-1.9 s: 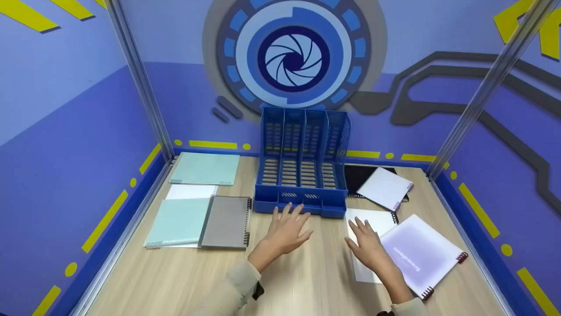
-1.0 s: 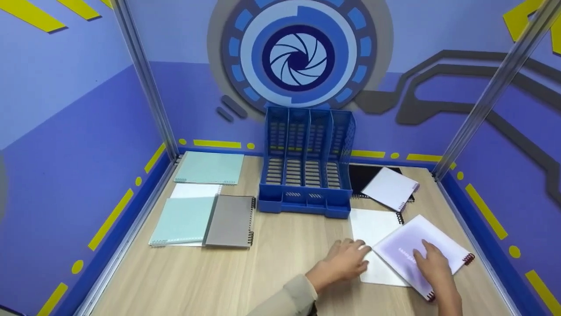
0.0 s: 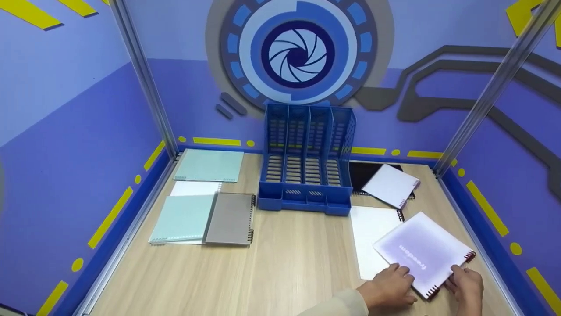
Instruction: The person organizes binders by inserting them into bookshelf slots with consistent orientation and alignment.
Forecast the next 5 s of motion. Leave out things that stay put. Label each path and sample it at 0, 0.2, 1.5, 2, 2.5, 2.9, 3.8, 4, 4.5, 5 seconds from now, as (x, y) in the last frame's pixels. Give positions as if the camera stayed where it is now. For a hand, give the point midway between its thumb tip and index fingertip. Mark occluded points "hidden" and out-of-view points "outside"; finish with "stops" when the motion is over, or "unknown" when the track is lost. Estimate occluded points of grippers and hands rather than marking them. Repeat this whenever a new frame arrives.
purple gradient binder notebook: (423, 252) (423, 253) (426, 236) (426, 218) (412, 203) (402, 190) (381, 155) (376, 148) (361, 142) (349, 145)
left hand: (415, 292) (414, 293) (400, 271) (378, 241) (309, 203) (266, 193) stops
right hand: (459, 274) (451, 276) (443, 249) (439, 232) (424, 220) (412, 208) (384, 173) (376, 169) (361, 162) (348, 167)

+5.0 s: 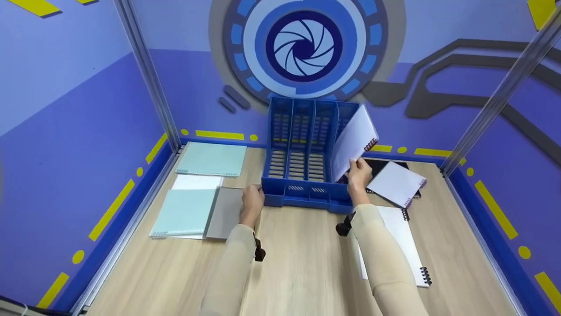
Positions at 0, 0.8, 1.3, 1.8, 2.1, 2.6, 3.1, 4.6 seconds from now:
left hand: (266, 192) (266, 191) (267, 192) (266, 191) (266, 192) (266, 190) (267, 191) (349, 237)
right hand: (353, 165) (352, 171) (357, 165) (355, 162) (350, 162) (350, 161) (357, 168) (422, 235)

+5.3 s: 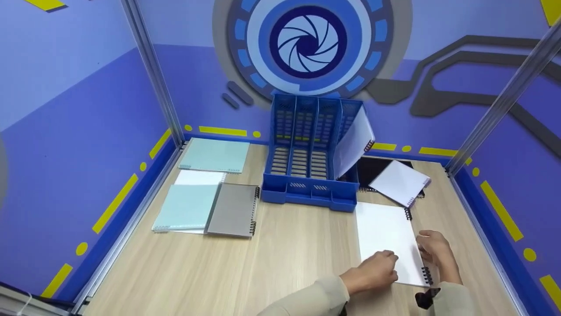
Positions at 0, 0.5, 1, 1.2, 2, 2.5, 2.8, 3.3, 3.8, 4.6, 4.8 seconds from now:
white binder notebook with black rings: (388, 240) (385, 242) (381, 243) (380, 242) (373, 240) (374, 236) (379, 227) (392, 212) (392, 196) (386, 182) (386, 179)
left hand: (398, 268) (406, 276) (410, 278) (408, 277) (399, 270) (391, 268) (387, 263) (386, 252) (347, 210) (268, 185) (268, 186)
right hand: (423, 239) (417, 241) (414, 247) (412, 248) (401, 240) (399, 241) (402, 236) (410, 226) (407, 211) (396, 201) (397, 199)

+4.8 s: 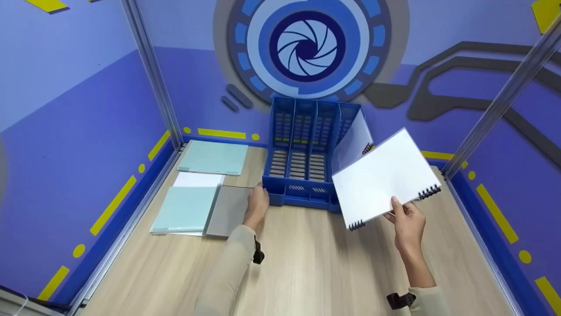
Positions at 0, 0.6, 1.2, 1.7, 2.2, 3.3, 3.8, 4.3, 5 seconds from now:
white binder notebook with black rings: (386, 179) (383, 161) (379, 157) (376, 145) (371, 140) (357, 149) (359, 147) (356, 142) (354, 142)
right hand: (395, 201) (389, 187) (383, 183) (379, 172) (373, 166) (360, 174) (364, 170) (362, 161) (355, 163)

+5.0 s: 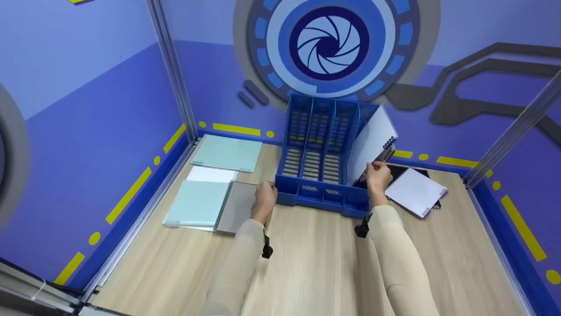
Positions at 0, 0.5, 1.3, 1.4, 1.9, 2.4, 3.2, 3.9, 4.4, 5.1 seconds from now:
gray spiral notebook: (236, 207) (236, 207) (236, 207) (236, 207) (236, 207) (236, 207) (244, 206) (245, 210) (244, 217) (242, 216)
left hand: (280, 192) (280, 191) (279, 192) (280, 191) (284, 189) (288, 210) (260, 222) (263, 228) (263, 235) (261, 234)
right hand: (372, 166) (371, 166) (377, 177) (382, 181) (414, 216) (412, 233) (339, 232) (291, 230) (276, 225) (264, 217)

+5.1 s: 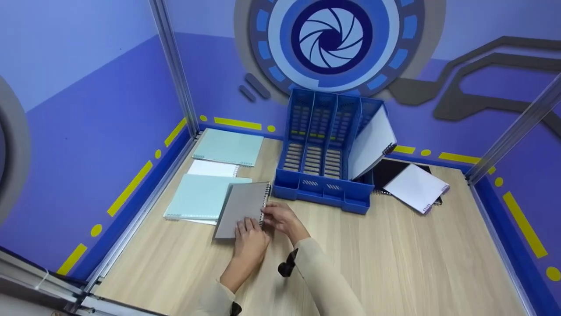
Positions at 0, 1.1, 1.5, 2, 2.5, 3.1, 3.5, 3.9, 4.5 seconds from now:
gray spiral notebook: (243, 210) (250, 185) (269, 169) (310, 155) (332, 152) (356, 153) (360, 153) (364, 151) (370, 145)
left hand: (261, 228) (269, 215) (266, 214) (273, 205) (279, 184) stops
right hand: (264, 211) (273, 194) (290, 183) (325, 172) (347, 173) (366, 172) (372, 175) (372, 175) (371, 168)

